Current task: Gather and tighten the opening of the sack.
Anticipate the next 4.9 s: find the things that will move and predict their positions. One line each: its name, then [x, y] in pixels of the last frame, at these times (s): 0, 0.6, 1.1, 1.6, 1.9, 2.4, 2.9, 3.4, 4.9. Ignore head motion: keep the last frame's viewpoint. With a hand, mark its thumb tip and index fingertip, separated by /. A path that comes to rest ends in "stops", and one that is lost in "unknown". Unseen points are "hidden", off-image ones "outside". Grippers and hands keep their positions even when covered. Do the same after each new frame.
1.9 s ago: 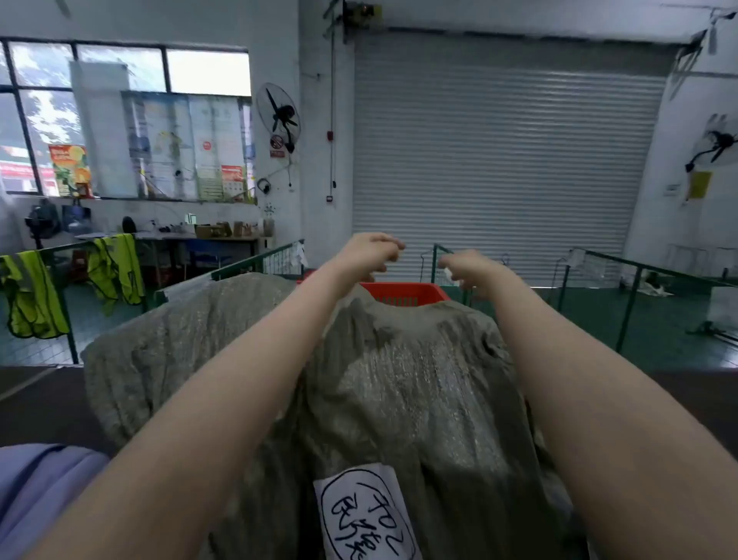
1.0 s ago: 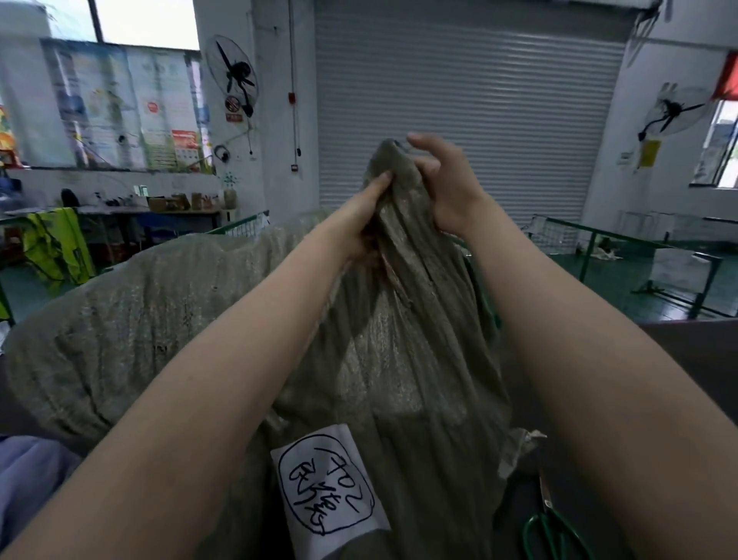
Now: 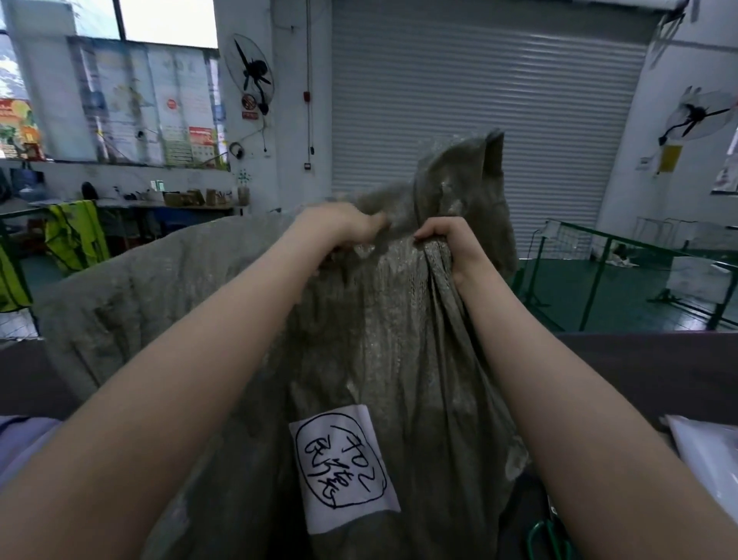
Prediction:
grey-green woven sack: [340, 364] [360, 363] [361, 377] [352, 383] [351, 370] [350, 382] [345, 381] [327, 363] [333, 442]
left hand: [388, 210]/[348, 218] [386, 210]/[382, 189] [369, 189]/[363, 211] [357, 241]/[350, 247] [384, 182]/[388, 190] [356, 188]/[334, 192] [318, 209]/[313, 216] [394, 214]/[402, 212] [358, 292]/[339, 285]
right hand: [411, 242]/[404, 242] [402, 244]/[390, 250] [376, 254]/[365, 258] [377, 264]/[365, 264] [358, 251]/[350, 260] [357, 273]/[347, 272] [349, 271]/[338, 265] [322, 258]/[319, 238] [292, 265]/[303, 263]

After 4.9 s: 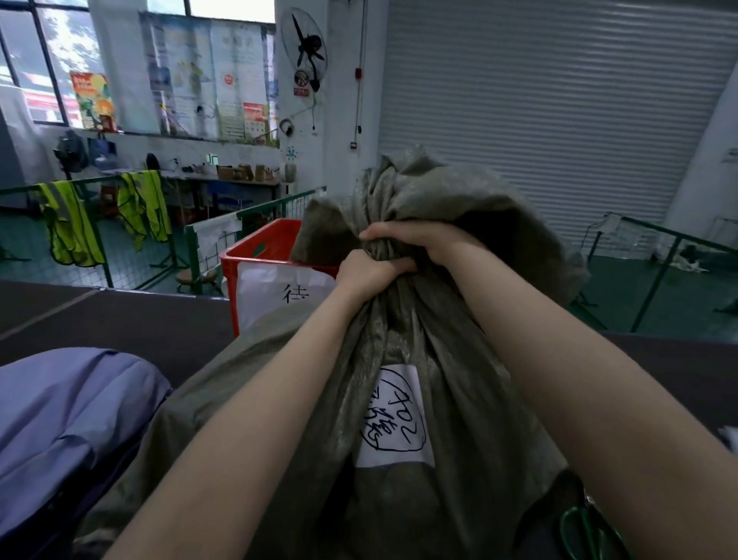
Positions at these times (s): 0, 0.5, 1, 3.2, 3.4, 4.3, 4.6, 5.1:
grey-green woven sack: [386, 398] [384, 403] [382, 408] [343, 437] [323, 430] [357, 438] [340, 439] [396, 469]

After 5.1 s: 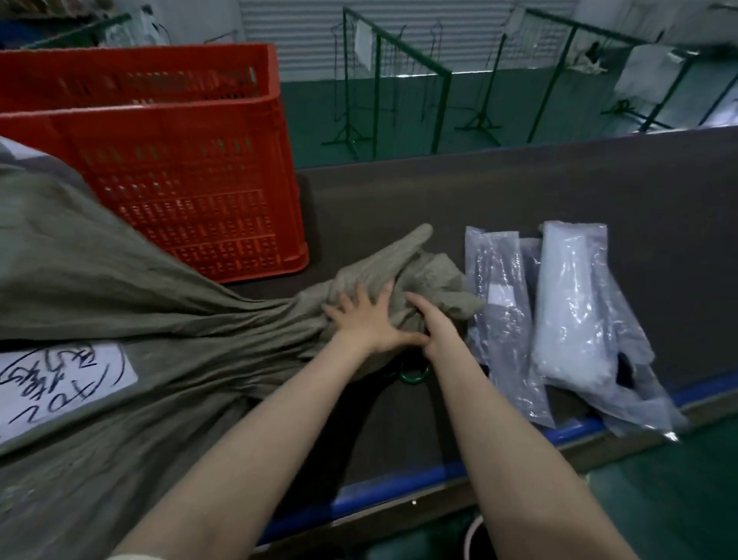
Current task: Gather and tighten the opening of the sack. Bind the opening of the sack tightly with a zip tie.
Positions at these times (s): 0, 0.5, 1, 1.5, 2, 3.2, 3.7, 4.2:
grey-green woven sack: [138, 358] [205, 355] [215, 366] [215, 366] [215, 366] [25, 370] outside outside
black zip tie: hidden hidden [486, 405] [452, 417] [378, 419] [293, 447] [295, 443] [297, 440]
left hand: [423, 338]/[386, 280] [424, 354]/[417, 292] [473, 403]/[482, 399] [459, 391]/[455, 398] [369, 416]/[367, 417] [273, 303]/[256, 295] [298, 336]/[287, 318] [272, 294]/[265, 308]
right hand: [398, 293]/[405, 304] [492, 372]/[493, 374] [479, 400]/[506, 416] [444, 433]/[444, 439] [399, 403]/[391, 414] [281, 398]/[276, 416] unknown

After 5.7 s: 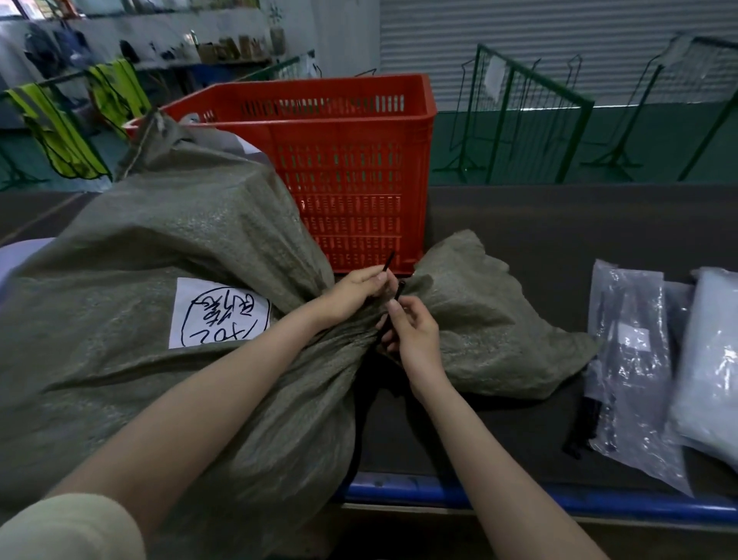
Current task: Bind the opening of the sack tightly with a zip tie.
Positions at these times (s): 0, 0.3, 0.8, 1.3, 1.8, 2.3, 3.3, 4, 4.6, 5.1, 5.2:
black zip tie: [390, 303] [394, 311] [387, 319] [387, 319] [387, 329] [385, 336] [369, 327] [367, 336] [363, 335] [363, 333] [361, 329]
left hand: [386, 271]/[397, 291] [393, 280]/[376, 300] [393, 287]/[388, 307] [399, 295]/[393, 314] [410, 299]/[408, 317] [390, 317]/[396, 318] [368, 313]/[378, 315] [366, 331]/[376, 324] [356, 328]/[363, 323] [359, 330]/[370, 328] [347, 320]/[375, 325]
right hand: [390, 301]/[385, 305] [393, 299]/[387, 307] [387, 305]/[380, 310] [388, 309]/[380, 314] [386, 312]/[379, 323] [388, 309]/[384, 331] [379, 332]/[395, 359] [364, 324]/[364, 331] [362, 316]/[362, 328] [368, 312]/[369, 331] [379, 319]/[380, 359]

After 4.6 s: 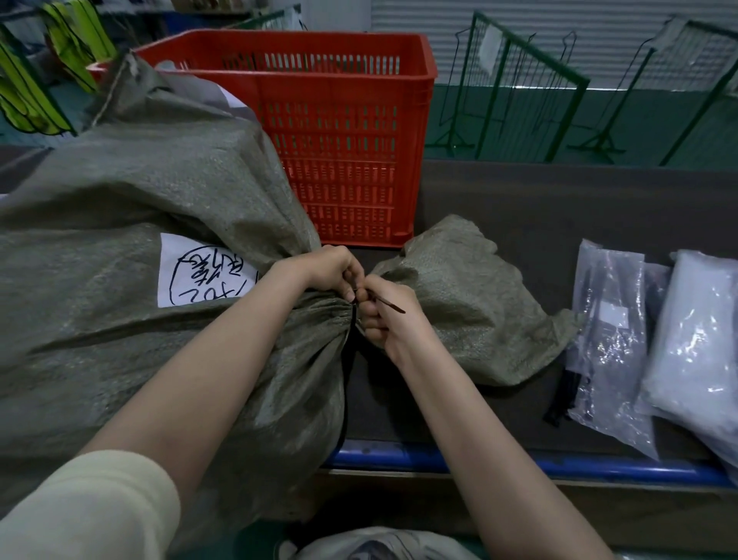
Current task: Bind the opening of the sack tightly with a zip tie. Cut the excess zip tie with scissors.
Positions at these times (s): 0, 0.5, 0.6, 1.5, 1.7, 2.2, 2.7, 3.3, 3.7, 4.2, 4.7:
grey-green woven sack: [184, 277] [184, 277] [184, 277] [184, 277] [184, 277] [243, 274] [191, 281] stops
black zip tie: [355, 305] [356, 303] [354, 299] [352, 292] [352, 292] [352, 292] [352, 292] [353, 285] [355, 285] [354, 284] [353, 298]
green-handled scissors: hidden hidden hidden [498, 334] [495, 333] [516, 354] [453, 305] [441, 285] [417, 274] [412, 277] [426, 283]
left hand: [348, 298]/[356, 293] [352, 300]/[363, 298] [340, 290]/[369, 295] [457, 357]/[478, 308] [449, 338]/[471, 306] [463, 320]/[471, 308] [335, 253]/[364, 269] [362, 250]/[348, 244] [363, 253]/[357, 245] [361, 248]/[351, 243] [371, 223]/[370, 225]
right hand: [357, 284]/[359, 296] [364, 281]/[366, 299] [375, 288]/[375, 327] [500, 366]/[514, 355] [480, 340]/[504, 344] [506, 352]/[512, 368] [441, 318]/[459, 318] [425, 301]/[442, 280] [404, 293]/[422, 269] [404, 291]/[434, 281] [417, 288]/[441, 281]

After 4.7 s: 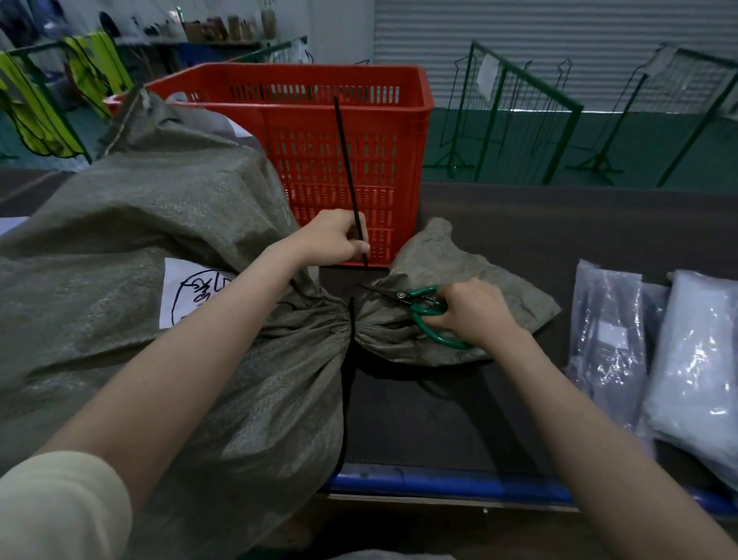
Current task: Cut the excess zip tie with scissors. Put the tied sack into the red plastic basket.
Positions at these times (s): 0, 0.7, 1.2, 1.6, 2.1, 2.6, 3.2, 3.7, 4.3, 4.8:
grey-green woven sack: [190, 300] [190, 300] [190, 300] [190, 300] [190, 300] [184, 312] [228, 269] [230, 197] [271, 232] [277, 257]
black zip tie: [352, 316] [352, 316] [352, 316] [352, 316] [352, 316] [347, 293] [271, 105] [195, 11] [244, 94] [245, 116]
green-handled scissors: [422, 305] [545, 394] [539, 394] [552, 400] [540, 401] [540, 401] hidden hidden hidden hidden
black zip tie tail piece: [351, 185] [526, 367] [518, 372] [512, 359] [504, 376] [504, 376] hidden hidden hidden hidden
left hand: [369, 247]/[367, 249] [513, 394]/[516, 395] [510, 392]/[511, 385] [493, 348]/[503, 350] [335, 257]/[355, 264] [314, 281]/[307, 279] [219, 82]/[219, 98] outside/[135, 8] [190, 171]/[193, 173] [165, 172]/[182, 178]
right hand: [414, 309]/[438, 302] [528, 401]/[549, 405] [537, 406]/[551, 406] [512, 378]/[513, 370] [343, 351]/[360, 371] [310, 309]/[305, 321] [285, 118]/[302, 119] [244, 49]/[251, 35] [305, 120]/[336, 140] [332, 160]/[349, 159]

